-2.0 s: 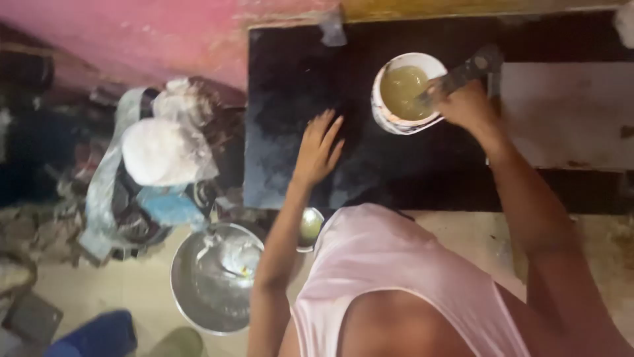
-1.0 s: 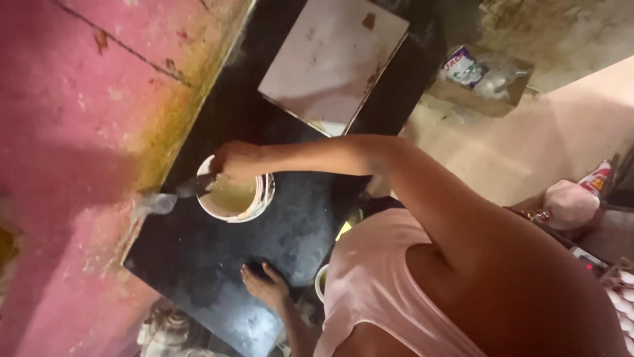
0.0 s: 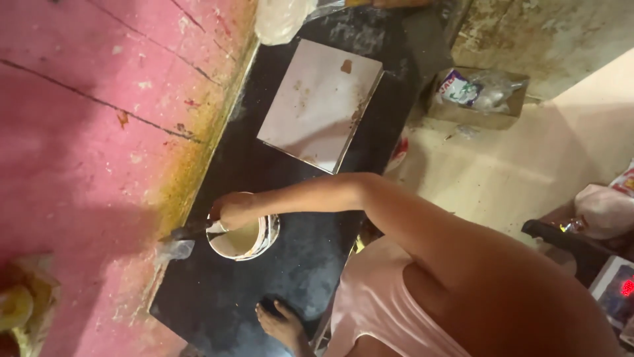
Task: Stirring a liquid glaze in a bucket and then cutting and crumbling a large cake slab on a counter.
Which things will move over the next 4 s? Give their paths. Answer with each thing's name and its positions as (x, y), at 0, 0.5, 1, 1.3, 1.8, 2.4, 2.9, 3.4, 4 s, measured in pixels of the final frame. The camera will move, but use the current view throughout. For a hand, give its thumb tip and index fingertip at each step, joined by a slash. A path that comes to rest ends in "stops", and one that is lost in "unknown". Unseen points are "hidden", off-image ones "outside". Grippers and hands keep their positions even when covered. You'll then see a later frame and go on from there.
small white plastic bucket: (242, 228) (242, 228) (242, 228) (236, 248) (236, 251) (241, 245) (243, 244) (241, 235) (243, 235)
long metal spatula with black handle: (198, 231) (202, 236) (213, 236) (208, 247) (207, 251) (210, 254) (210, 252) (224, 212) (221, 215)
left hand: (279, 299)/(259, 302) (280, 300)/(261, 302) (268, 282)/(245, 285) (247, 264)/(230, 266) (240, 273)/(227, 270) (244, 269)/(231, 265) (248, 270)/(235, 266) (254, 247)/(236, 247) (254, 247)/(236, 247)
right hand: (223, 222)/(214, 223) (227, 233)/(213, 235) (227, 242)/(227, 240) (238, 247)/(239, 240) (238, 252)/(235, 247) (242, 256)/(236, 250) (242, 252)/(229, 251) (246, 229)/(245, 223) (228, 229)/(229, 223)

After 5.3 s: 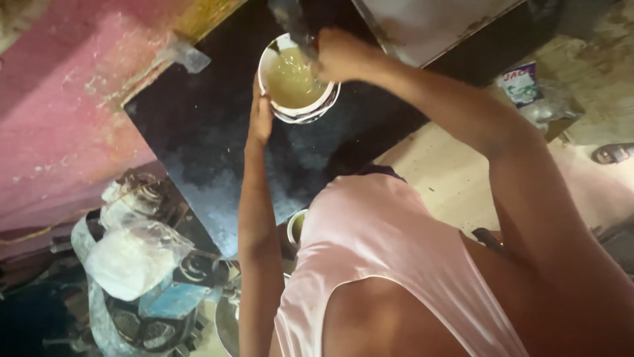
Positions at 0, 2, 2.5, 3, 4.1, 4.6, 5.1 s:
small white plastic bucket: (298, 78) (292, 8) outside (274, 7) (263, 56) (243, 57) (232, 60)
long metal spatula with black handle: (300, 35) outside outside outside hidden (233, 21) (232, 27)
left hand: (265, 92)/(261, 68) (269, 44)/(264, 21) (287, 39)/(280, 17) (239, 35)/(244, 10) (252, 86)/(224, 70) (235, 89)/(211, 82) (221, 92)/(200, 84)
right hand: (312, 68)/(316, 65) outside outside outside unknown

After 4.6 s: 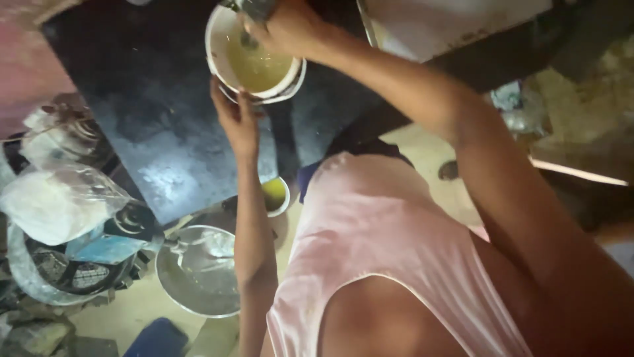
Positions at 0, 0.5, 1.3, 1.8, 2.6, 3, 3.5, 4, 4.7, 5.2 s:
small white plastic bucket: (257, 52) (245, 55) (230, 61) (231, 60) (243, 65) (245, 57) (248, 57) stops
long metal spatula with black handle: (254, 12) (252, 20) (249, 34) (255, 20) (291, 16) (287, 3) outside (265, 3) (316, 14) (315, 24)
left hand: (244, 87)/(216, 72) (229, 90)/(203, 74) (216, 95)/(191, 79) (219, 97)/(192, 80) (225, 100)/(198, 89) (232, 92)/(211, 79) (236, 92)/(225, 92) stops

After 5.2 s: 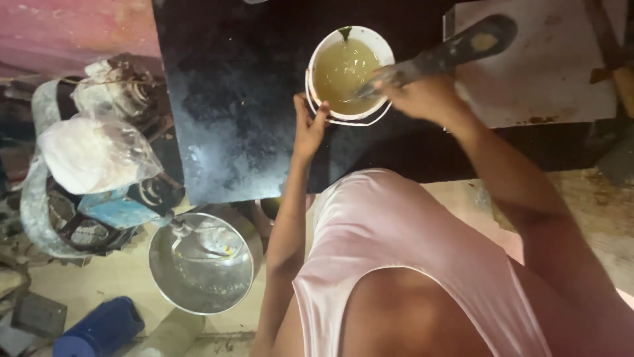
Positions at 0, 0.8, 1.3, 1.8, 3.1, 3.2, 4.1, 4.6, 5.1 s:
small white plastic bucket: (350, 74) (345, 71) (334, 68) (325, 76) stops
long metal spatula with black handle: (426, 64) (413, 46) (403, 56) (389, 71) (381, 58) (402, 68) (384, 40) (404, 86) (387, 59)
left hand: (325, 102)/(314, 96) (320, 95)/(312, 93) (308, 94)/(304, 92) (298, 98)/(294, 96) stops
right hand: (378, 73)/(372, 71) (371, 55)/(366, 51) (368, 72)/(380, 73) (353, 83)/(348, 75) (348, 65)/(339, 59) (357, 77)/(346, 71) (350, 58)/(343, 50) (357, 88)/(350, 80) (355, 66)/(346, 60)

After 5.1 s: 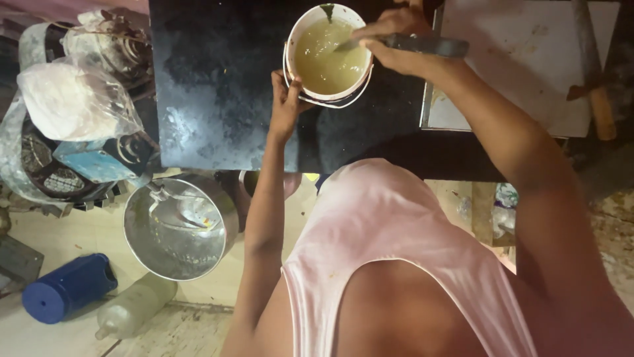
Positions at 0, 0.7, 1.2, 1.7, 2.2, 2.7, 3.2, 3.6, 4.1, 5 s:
small white plastic bucket: (328, 55) (331, 57) (330, 54) (338, 54) (353, 48) (361, 53) (363, 56) (362, 53) (325, 47) (285, 36)
long metal spatula with black handle: (396, 42) (376, 23) (380, 32) (394, 35) (413, 38) (439, 44) (441, 48) (422, 45) (379, 40) (323, 18)
left hand: (297, 76)/(295, 75) (300, 76)/(297, 77) (301, 74)/(298, 75) (311, 76)/(305, 75) (324, 70)/(313, 60) (331, 71)/(322, 61) (330, 73)/(325, 65) (329, 73)/(324, 64) (297, 74)/(290, 69) (259, 62)/(253, 58)
right hand: (363, 44)/(354, 37) (368, 40)/(366, 38) (359, 53)/(354, 46) (365, 55)/(360, 47) (377, 56)/(370, 49) (394, 65)/(387, 54) (391, 71)/(383, 59) (377, 62)/(367, 52) (341, 44)/(331, 34) (311, 36)/(308, 30)

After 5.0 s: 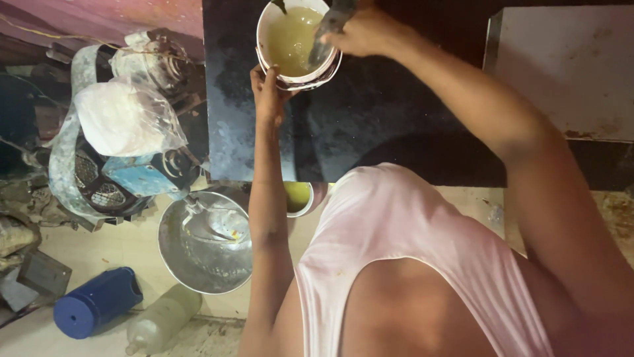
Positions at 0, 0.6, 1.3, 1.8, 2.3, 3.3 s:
long metal spatula with black handle: (335, 22) (332, 10) (330, 19) (328, 9) (321, 3) outside
right hand: (323, 38)/(321, 34) (327, 29)/(331, 26) (313, 31)/(303, 24) (312, 27)/(306, 23) (314, 18)/(313, 12) (315, 13)/(323, 11)

